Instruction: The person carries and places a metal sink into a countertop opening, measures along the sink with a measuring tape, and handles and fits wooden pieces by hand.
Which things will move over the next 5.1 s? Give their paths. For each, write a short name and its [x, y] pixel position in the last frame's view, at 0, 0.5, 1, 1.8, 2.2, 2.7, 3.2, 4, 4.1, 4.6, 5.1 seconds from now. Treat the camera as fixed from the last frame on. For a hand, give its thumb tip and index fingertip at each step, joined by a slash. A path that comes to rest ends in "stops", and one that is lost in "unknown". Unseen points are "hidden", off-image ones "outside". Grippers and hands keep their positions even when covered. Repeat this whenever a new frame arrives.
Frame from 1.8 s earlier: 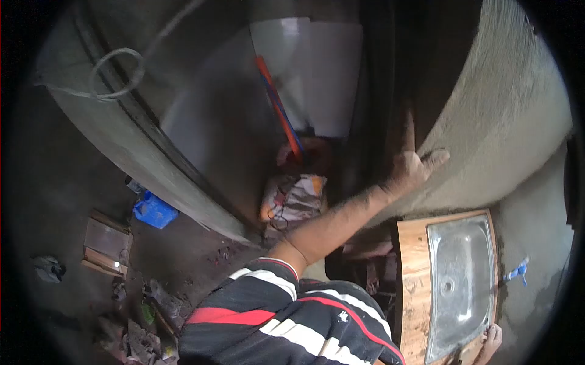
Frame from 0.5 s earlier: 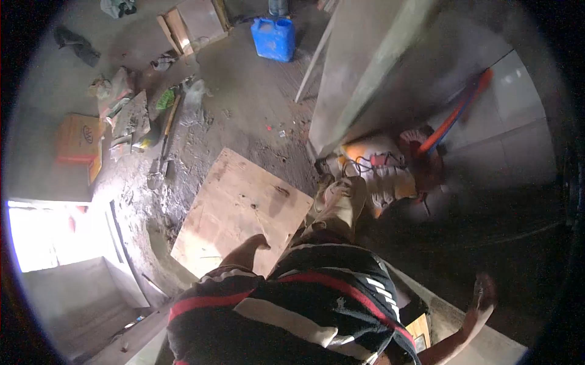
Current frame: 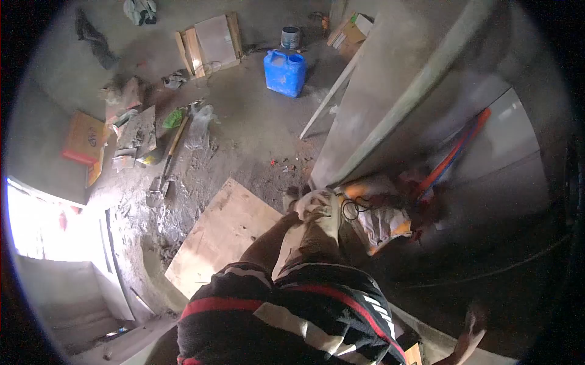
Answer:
left hand: [309, 226]/[299, 222] [271, 198]/[267, 202] [209, 167]/[207, 170] [222, 77]/[221, 79] [201, 85]/[199, 89] [196, 43]/[195, 45] [226, 20]/[226, 21] [261, 14]/[264, 15] [263, 12]/[266, 13] [233, 29]/[239, 36] outside
right hand: [473, 314]/[476, 307] [371, 200]/[377, 194] [290, 99]/[292, 105] [297, 111]/[303, 121] [279, 77]/[284, 82] [254, 58]/[255, 61] [269, 32]/[271, 36] [205, 32]/[204, 36] [201, 29]/[202, 33] [188, 37]/[189, 45] [194, 37]/[195, 44]

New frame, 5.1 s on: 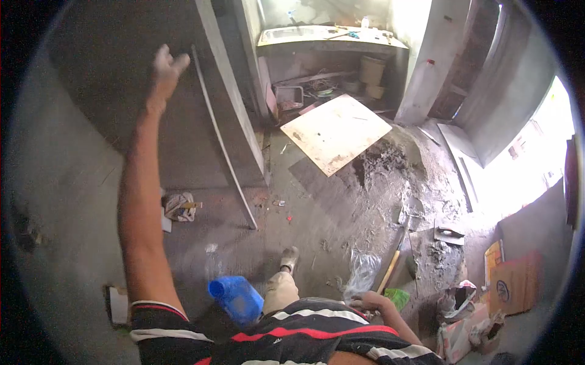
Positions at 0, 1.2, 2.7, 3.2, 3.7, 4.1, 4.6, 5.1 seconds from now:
left hand: [185, 56]/[165, 49] [209, 6]/[189, 5] [209, 7]/[185, 7] stops
right hand: [351, 304]/[351, 300] [334, 167]/[326, 171] [320, 172]/[320, 178] stops

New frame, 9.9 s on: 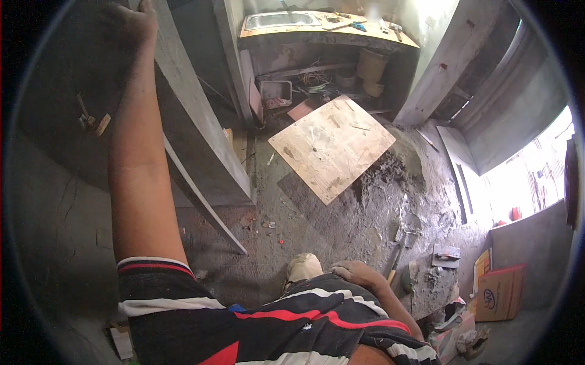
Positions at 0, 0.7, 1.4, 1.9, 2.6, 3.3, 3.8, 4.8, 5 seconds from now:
left hand: outside/[110, 6] outside/[105, 6] outside/[105, 5] [136, 4]/[103, 12] outside/[103, 6] stops

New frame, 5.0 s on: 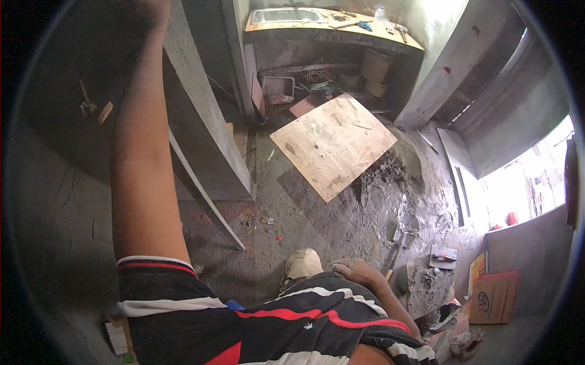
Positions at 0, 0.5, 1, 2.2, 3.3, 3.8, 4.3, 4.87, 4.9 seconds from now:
left hand: outside outside [282, 164]/[283, 153] [260, 102]/[256, 104] [261, 70]/[257, 74] [260, 31]/[263, 37] [261, 25]/[263, 29] stops
right hand: [337, 268]/[333, 268] [312, 249]/[310, 250] [307, 186]/[309, 189] [354, 157]/[353, 162] [324, 88]/[325, 91] [320, 89]/[320, 93] [310, 68]/[311, 71] [309, 75]/[308, 76] [308, 75]/[308, 77]

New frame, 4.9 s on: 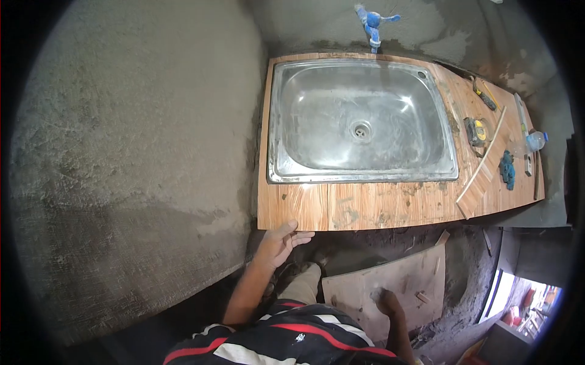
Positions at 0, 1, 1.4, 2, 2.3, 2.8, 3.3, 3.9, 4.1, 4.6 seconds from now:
wood-patterned tile with a long narrow arm: [294, 206] [294, 206] [296, 207] [295, 206] [293, 206] [292, 206] [295, 202] [336, 245] [359, 302] outside
left hand: [294, 223]/[301, 217] [294, 223]/[301, 216] [294, 223]/[300, 214] [294, 223]/[300, 214] [291, 222]/[298, 214] [289, 223]/[297, 212] [297, 223]/[302, 207] [315, 279]/[321, 251] [329, 302]/[334, 272] outside/[377, 359]
right hand: [374, 297]/[373, 295] [368, 290]/[366, 287] [368, 288]/[367, 287] [347, 270]/[345, 266] [330, 257]/[324, 253] [326, 213]/[322, 214] [319, 201]/[319, 209] [367, 255]/[370, 261] [388, 316]/[392, 315] outside

